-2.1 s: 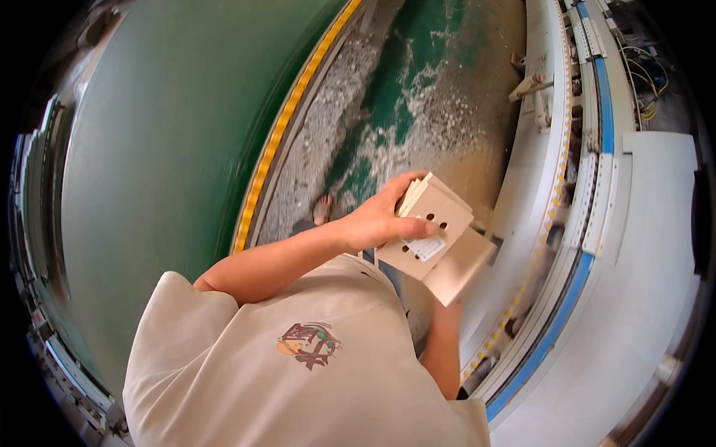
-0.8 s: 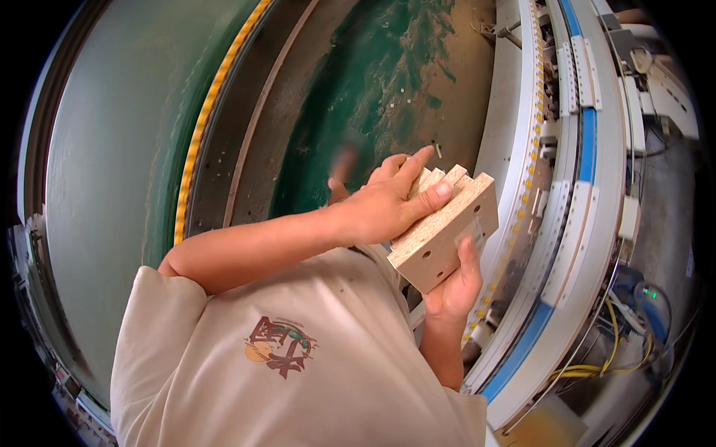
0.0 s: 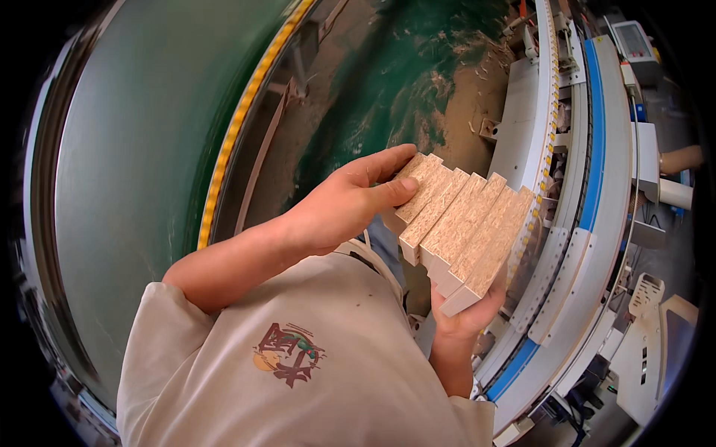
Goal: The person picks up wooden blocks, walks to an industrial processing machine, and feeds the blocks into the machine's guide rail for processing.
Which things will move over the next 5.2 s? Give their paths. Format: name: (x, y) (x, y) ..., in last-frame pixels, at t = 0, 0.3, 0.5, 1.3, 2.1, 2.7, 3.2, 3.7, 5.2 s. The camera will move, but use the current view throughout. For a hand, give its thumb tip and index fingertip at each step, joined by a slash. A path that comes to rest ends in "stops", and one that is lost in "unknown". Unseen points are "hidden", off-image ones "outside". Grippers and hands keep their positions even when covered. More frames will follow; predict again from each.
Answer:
stack of small drilled wooden blocks: (456, 229) (473, 89) (473, 22) outside outside (566, 8) (566, 9) (567, 9) hidden
wide wooden block with four holes: (492, 248) (481, 98) (476, 24) outside outside (566, 9) (561, 11) (565, 1) hidden
left hand: (417, 176)/(415, 149) (465, 56)/(444, 48) outside/(446, 3) outside outside (572, 8)/(568, 14) (572, 12)/(568, 16) (574, 13)/(571, 17) outside
right hand: (504, 251)/(482, 214) (492, 95)/(488, 86) (481, 17)/(480, 19) outside outside (569, 9)/(568, 13) (562, 9)/(561, 12) (567, 0)/(567, 4) outside

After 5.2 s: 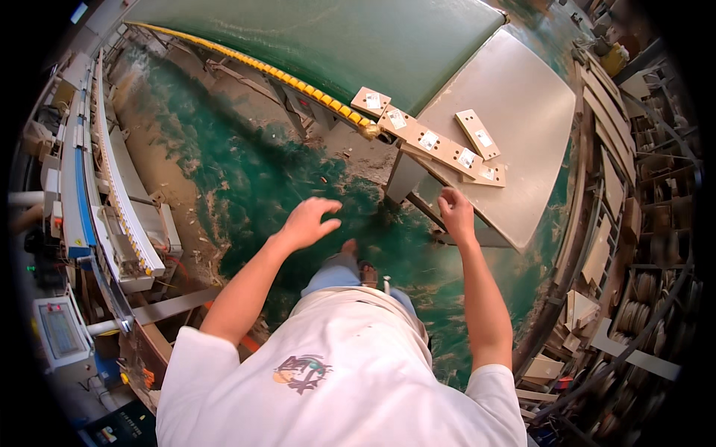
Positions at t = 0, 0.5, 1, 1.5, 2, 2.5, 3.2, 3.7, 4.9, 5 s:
wooden block stack with slanted label: (370, 102) (378, 105) (409, 119) (416, 117) (417, 126) (420, 130) (391, 112) (424, 117) (477, 136) (486, 138)
short labeled wooden block: (396, 121) (396, 121) (396, 121) (396, 121) (396, 121) (396, 121) (410, 141) (484, 165) (493, 164) (496, 162)
long labeled wooden block: (445, 150) (444, 157) (453, 159) (461, 168) (477, 138) (498, 149) stops
left hand: (336, 223)/(338, 206) (360, 113)/(386, 101) (384, 133)/(412, 116) (399, 145)/(412, 114) (401, 158)/(409, 123) (404, 161)/(414, 127) (379, 144)/(376, 104) (410, 150)/(414, 113) (459, 166)/(472, 134) (467, 169)/(482, 136)
right hand: (440, 198)/(444, 189) (426, 167)/(432, 138) (427, 162)/(430, 134) (457, 181)/(453, 146) (473, 154)/(483, 121) (498, 165)/(495, 129) (418, 157)/(406, 129) (488, 192)/(475, 158) (493, 189)/(492, 153) (495, 186)/(499, 151)

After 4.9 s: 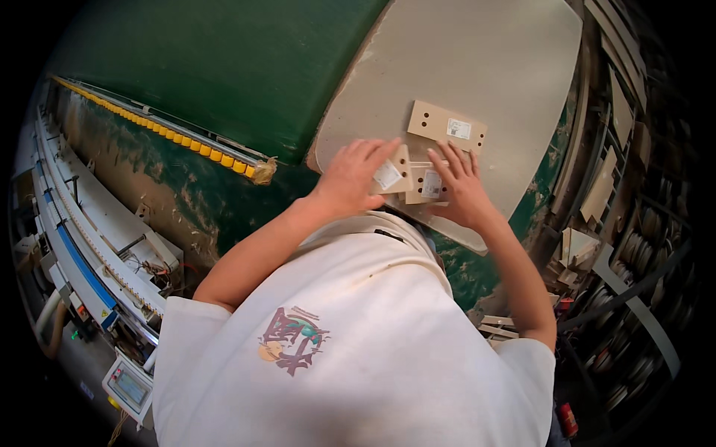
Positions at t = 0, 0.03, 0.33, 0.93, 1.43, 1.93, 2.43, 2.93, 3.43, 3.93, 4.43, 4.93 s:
wooden block stack with slanted label: (389, 172) (402, 175) (440, 187) (438, 159) (443, 128) (333, 196) (239, 321) (229, 363) (255, 398) (254, 389) (245, 387) (231, 380)
wide labeled wooden block: hidden hidden hidden hidden hidden hidden hidden hidden hidden (216, 389) (212, 384) (194, 379)
left hand: (378, 194)/(394, 143) (390, 197)/(410, 145) (437, 207)/(456, 159) (446, 147)/(419, 127) (457, 116)/(417, 101) (310, 223)/(281, 180) (231, 353)/(234, 343) (225, 385)/(235, 378) (250, 413)/(250, 405) (249, 405)/(255, 396) (237, 400)/(243, 390) (228, 396)/(238, 389)
right hand: (439, 194)/(435, 151) (441, 192)/(445, 147) (471, 181)/(476, 174) (461, 156)/(476, 148) (482, 129)/(474, 125) (333, 230)/(364, 164) (237, 349)/(219, 322) (224, 379)/(214, 365) (246, 408)/(243, 397) (212, 391)/(208, 387) (207, 386)/(208, 378) (186, 381)/(189, 375)

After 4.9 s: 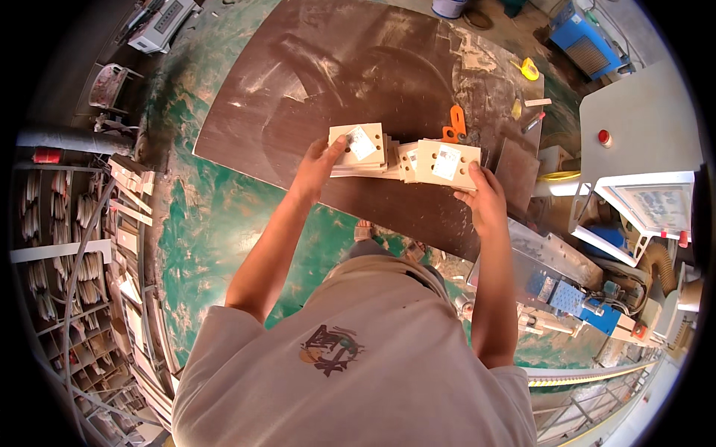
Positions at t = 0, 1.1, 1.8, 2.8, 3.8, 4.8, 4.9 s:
stack of small drilled wooden blocks: (411, 162) (402, 153) (428, 159) (416, 161) (428, 196) (458, 205) (458, 205)
wooden block stack with slanted label: (358, 148) (349, 145) (307, 144) (332, 148) (341, 147) stops
wide labeled wooden block: (447, 164) (402, 151) (369, 152) hidden hidden hidden hidden
left hand: (340, 139)/(334, 139) (337, 139)/(336, 139) (289, 141)/(300, 138) (321, 146)/(323, 134) (425, 212)/(412, 192) (492, 291)/(510, 271) (500, 290)/(516, 271)
right hand: (473, 163)/(466, 165) (404, 152)/(427, 134) (379, 145)/(380, 145) (431, 178)/(402, 136) (419, 185)/(429, 175) (493, 300)/(494, 295) (494, 296)/(497, 290)

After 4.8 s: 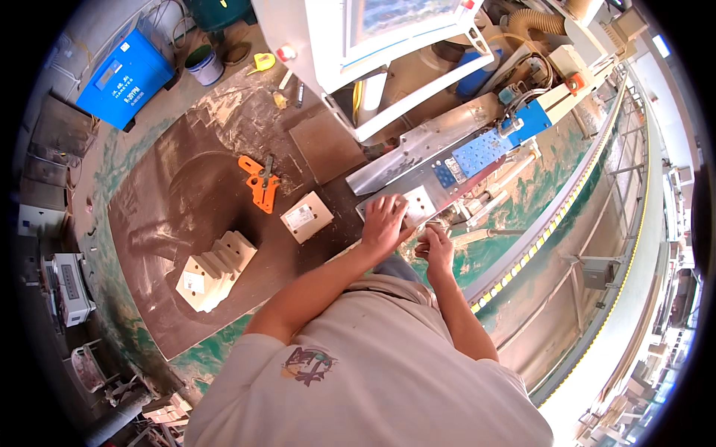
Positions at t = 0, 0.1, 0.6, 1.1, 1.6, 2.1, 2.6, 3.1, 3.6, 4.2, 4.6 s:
small drilled wooden block: (415, 207) (424, 195) (431, 173) (432, 172) (473, 137) hidden hidden hidden hidden hidden hidden
small drilled wooden block: hidden hidden hidden hidden hidden (320, 214) (437, 174) (434, 171) (433, 170) (459, 143) hidden
small drilled wooden block: hidden hidden hidden hidden hidden hidden hidden (306, 215) (305, 215) (368, 213) (399, 204)
left hand: (414, 227)/(406, 199) (422, 216)/(414, 190) (407, 196)/(409, 181) (319, 222)/(318, 211) (297, 244)/(283, 201) (319, 241)/(313, 201) (428, 199)/(424, 177) (318, 231)/(299, 207) (310, 240)/(296, 208) (368, 237)/(361, 202) (397, 224)/(393, 197)
right hand: (428, 228)/(428, 221) (426, 225)/(428, 215) (422, 206)/(435, 192) (419, 208)/(434, 192) (465, 171)/(465, 164) (491, 174)/(490, 165) (435, 218)/(437, 202) (421, 207)/(438, 190) (418, 207)/(436, 189) (451, 182)/(451, 174) (478, 164)/(476, 158)

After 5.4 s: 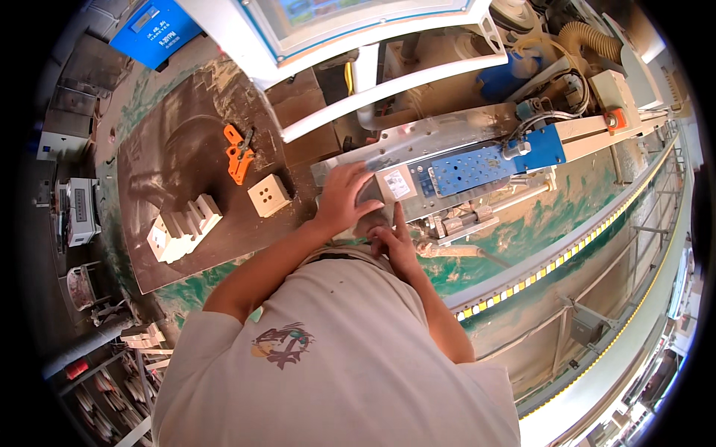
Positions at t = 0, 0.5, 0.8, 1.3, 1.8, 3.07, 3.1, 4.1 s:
small drilled wooden block: (396, 184) (401, 184) (401, 183) (416, 179) hidden hidden hidden hidden
small drilled wooden block: hidden (274, 194) (274, 195) (298, 200) (375, 196) (409, 180) (409, 179) (424, 176)
left hand: (378, 202)/(370, 171) (276, 212)/(267, 186) (275, 213)/(268, 185) (297, 221)/(295, 190) (369, 216)/(372, 190) (321, 203)/(313, 179) (305, 203)/(296, 182) (273, 218)/(263, 191)
right hand: (379, 231)/(399, 207) (374, 223)/(402, 204) (372, 221)/(404, 205) (385, 215)/(417, 201) (450, 187)/(455, 179) (384, 215)/(412, 200) (383, 215)/(412, 200) (395, 208)/(422, 196)

